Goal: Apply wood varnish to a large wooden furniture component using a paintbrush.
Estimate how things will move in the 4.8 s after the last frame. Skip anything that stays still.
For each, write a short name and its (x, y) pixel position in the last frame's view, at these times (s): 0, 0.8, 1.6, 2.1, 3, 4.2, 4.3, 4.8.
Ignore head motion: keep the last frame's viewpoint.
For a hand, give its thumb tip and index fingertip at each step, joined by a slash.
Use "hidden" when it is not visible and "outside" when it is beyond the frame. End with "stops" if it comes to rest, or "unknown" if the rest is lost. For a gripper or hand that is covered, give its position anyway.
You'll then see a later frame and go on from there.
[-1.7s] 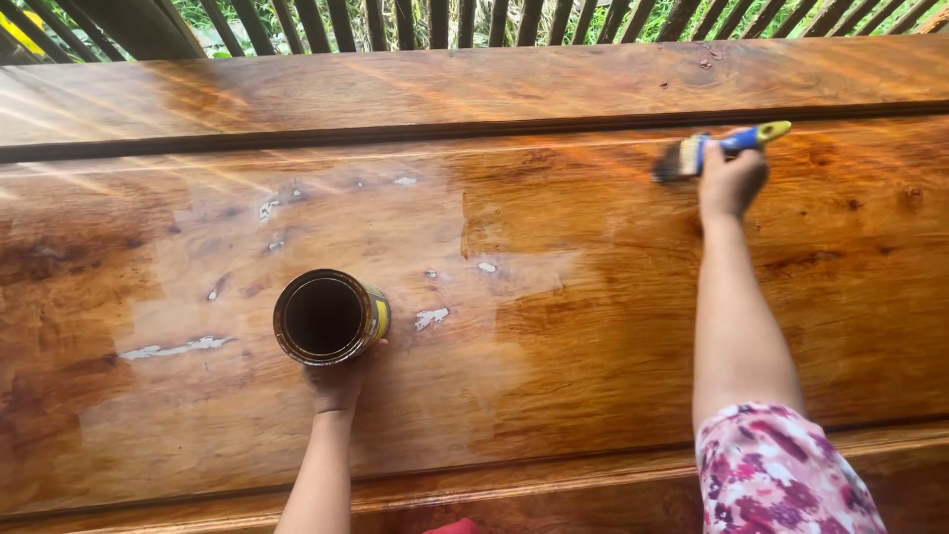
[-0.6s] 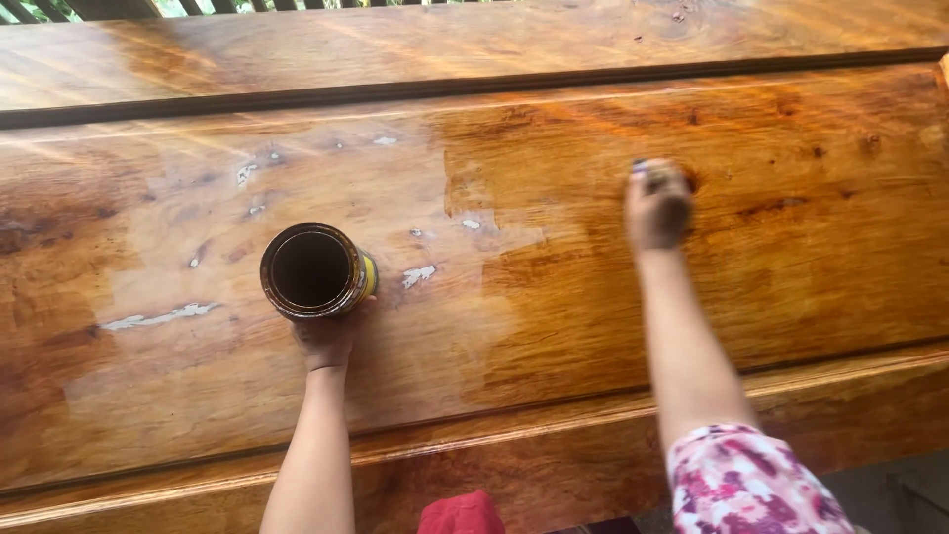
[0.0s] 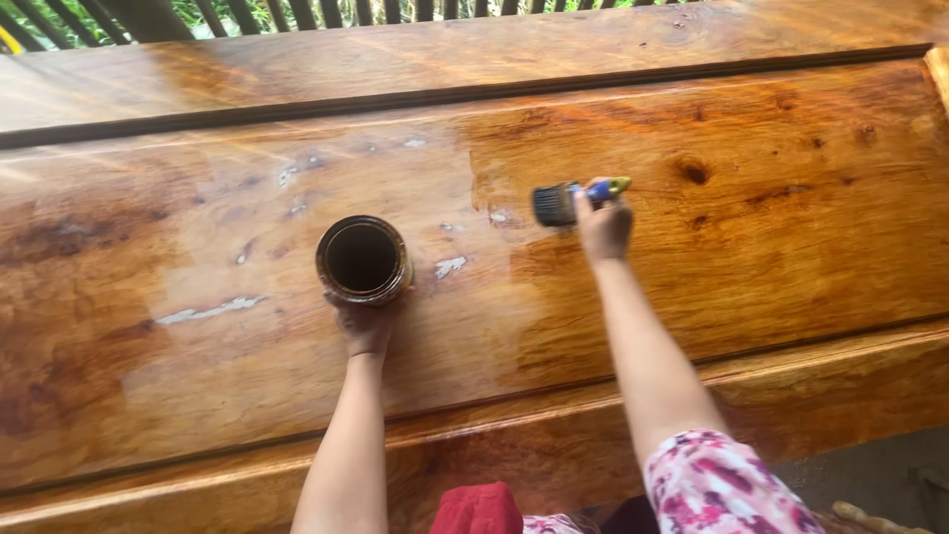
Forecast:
open green and yellow varnish can: (365, 261) (365, 336) (384, 378) (383, 382) (224, 350) (167, 359) (169, 362) (179, 361)
paintbrush with blue and yellow handle: (578, 197) (360, 337) (399, 387) (426, 385) (412, 378) (507, 364) (554, 359) (340, 395)
left hand: (410, 290)/(324, 273) (406, 359)/(323, 326) (410, 402)/(325, 377) (403, 408)/(321, 389) (279, 379)/(183, 365) (226, 384)/(147, 359) (231, 385)/(157, 357) (242, 383)/(175, 355)
right hand: (579, 189)/(587, 187) (351, 345)/(357, 327) (389, 392)/(403, 373) (415, 385)/(431, 376) (418, 367)/(431, 363) (509, 357)/(514, 365) (548, 350)/(552, 355) (333, 400)/(346, 392)

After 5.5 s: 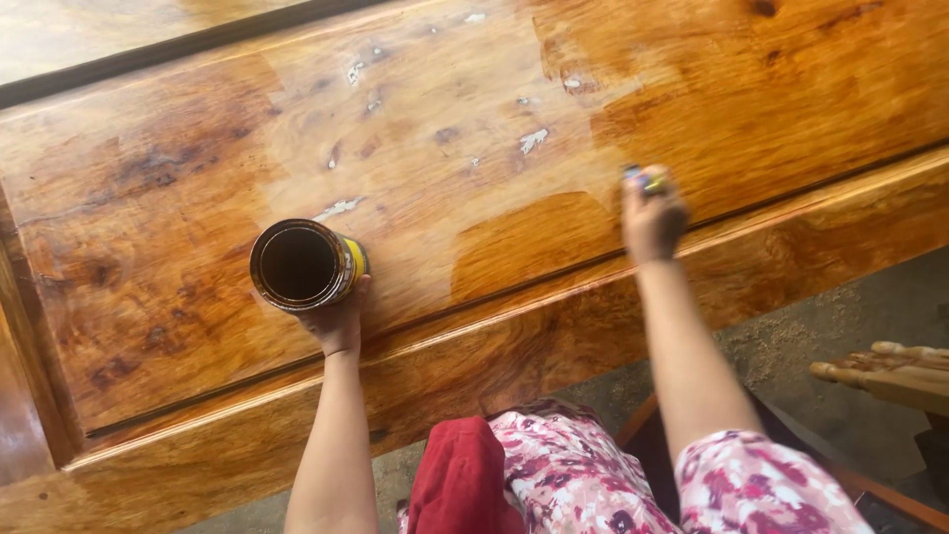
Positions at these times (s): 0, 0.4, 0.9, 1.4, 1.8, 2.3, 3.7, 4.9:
paintbrush with blue and yellow handle: (641, 179) (674, 167) (628, 190) (577, 238) (680, 213) (471, 212) (593, 164) (511, 219)
right hand: (637, 174)/(641, 174) (662, 160)/(665, 164) (632, 180)/(638, 182) (575, 236)/(579, 228) (682, 201)/(687, 207) (465, 211)/(469, 210) (584, 158)/(591, 159) (500, 221)/(503, 217)

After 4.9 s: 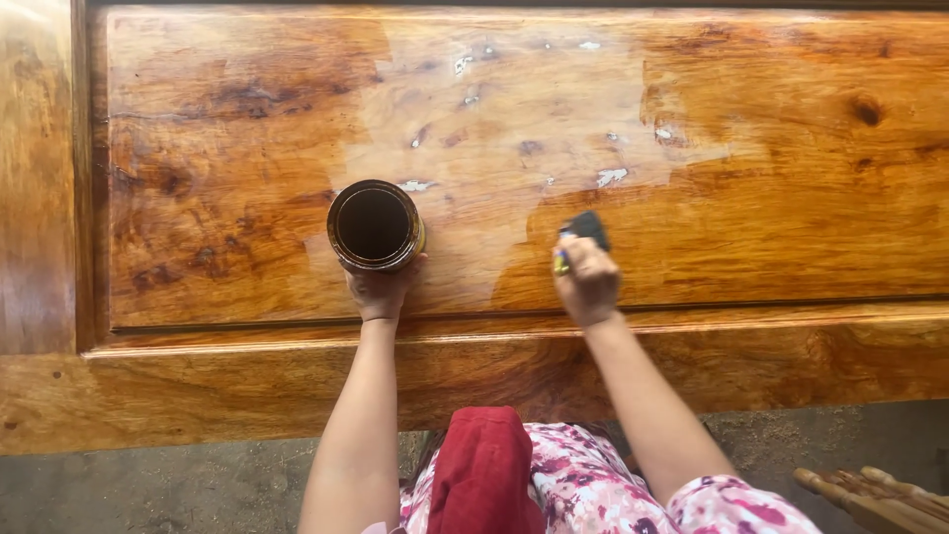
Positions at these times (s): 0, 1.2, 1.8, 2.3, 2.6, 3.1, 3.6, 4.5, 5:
open green and yellow varnish can: (375, 227) (375, 222) (377, 219) (381, 212) (380, 212) (419, 228) (456, 246) (495, 181) (419, 194)
paintbrush with blue and yellow handle: (572, 243) (684, 240) (595, 302) (653, 272) (587, 283) (510, 228) (457, 257) (606, 150) (639, 168)
left hand: (425, 256)/(351, 236) (427, 252)/(356, 229) (428, 249)/(356, 225) (429, 247)/(348, 225) (428, 250)/(339, 227) (448, 257)/(375, 217) (472, 275)/(404, 237) (506, 214)/(446, 173) (462, 222)/(384, 198)
right hand: (561, 243)/(566, 240) (691, 232)/(697, 232) (592, 299)/(595, 295) (638, 271)/(635, 281) (592, 277)/(596, 276) (513, 224)/(517, 218) (444, 265)/(443, 245) (596, 150)/(607, 145) (651, 154)/(658, 153)

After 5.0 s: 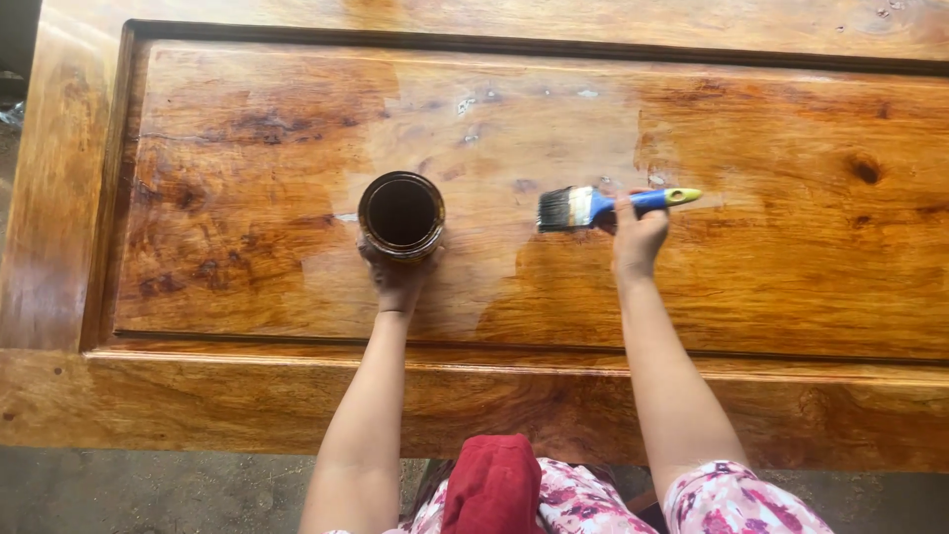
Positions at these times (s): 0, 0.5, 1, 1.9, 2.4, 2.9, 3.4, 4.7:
paintbrush with blue and yellow handle: (611, 205) (728, 207) (557, 206) (534, 219) (739, 220) (650, 190) (688, 176) (531, 173)
right hand: (623, 192)/(630, 191) (737, 198)/(754, 196) (565, 196)/(572, 193) (528, 220)/(536, 215) (739, 211)/(746, 212) (655, 181)/(658, 181) (686, 166)/(686, 168) (529, 165)/(533, 160)

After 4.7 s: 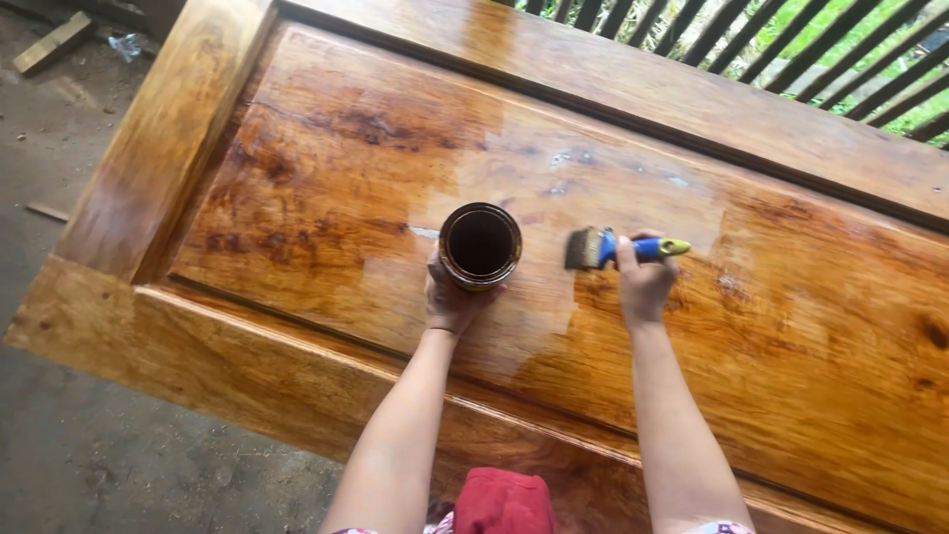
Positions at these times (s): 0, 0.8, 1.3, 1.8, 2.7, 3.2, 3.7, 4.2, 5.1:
open green and yellow varnish can: (479, 248) (446, 290) (443, 280) (443, 280) (423, 298) (416, 296) (431, 269) (435, 257) (419, 261)
paintbrush with blue and yellow handle: (620, 249) (697, 377) (710, 390) (697, 377) (418, 296) (413, 289) (432, 265) (438, 250) (618, 168)
left hand: (505, 288)/(441, 242) (458, 327)/(412, 261) (353, 512)/(373, 455) outside (427, 347)/(388, 259) (424, 341)/(395, 263) (441, 306)/(393, 241) (437, 289)/(402, 225) (442, 290)/(386, 241)
right hand: (621, 241)/(626, 238) (743, 402)/(724, 391) (758, 430)/(721, 406) (740, 412)/(713, 391) (412, 290)/(430, 285) (404, 294)/(418, 286) (425, 271)/(435, 265) (433, 257)/(441, 242) (627, 166)/(635, 162)

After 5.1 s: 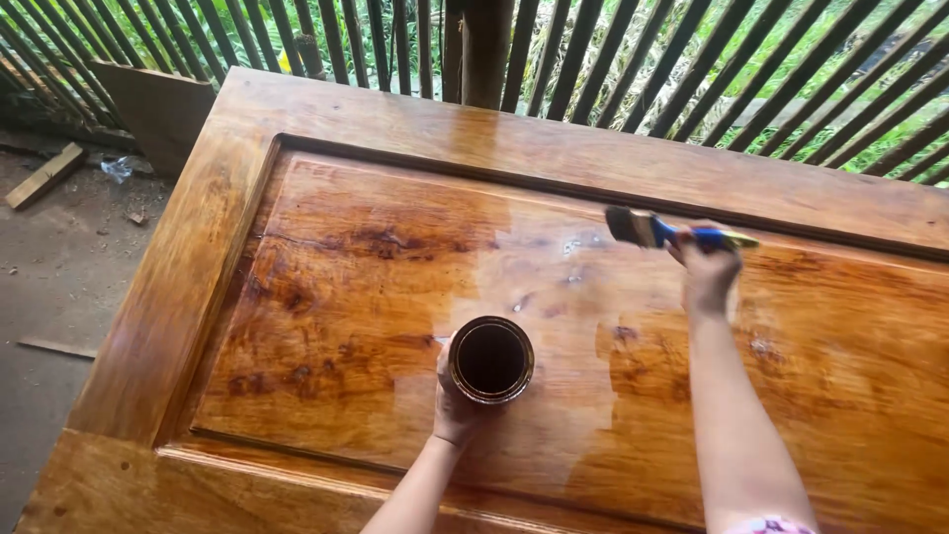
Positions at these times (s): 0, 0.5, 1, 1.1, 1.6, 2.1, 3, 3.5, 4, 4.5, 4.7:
open green and yellow varnish can: (491, 360) (497, 354) (469, 370) (471, 366) (484, 361) (473, 368) (476, 366) (473, 366) (470, 366) (483, 366) (469, 370)
paintbrush with blue and yellow handle: (672, 234) (555, 175) (795, 232) (775, 227) (519, 178) (838, 220) (548, 205) (748, 227) (734, 227) (498, 174) (543, 181)
left hand: (510, 383)/(452, 343) (514, 373)/(461, 337) (464, 387)/(467, 361) (481, 386)/(474, 357) (477, 364)/(483, 347) (471, 371)/(477, 354) (452, 366)/(468, 350) unknown
right hand: (681, 231)/(689, 227) (558, 172)/(559, 166) (796, 226)/(806, 228) (763, 217)/(765, 221) (524, 179)/(521, 169) (835, 213)/(857, 211) (548, 212)/(543, 213) (747, 236)/(745, 234) (721, 235)/(730, 228) (498, 171)/(502, 163) (547, 174)/(558, 163)

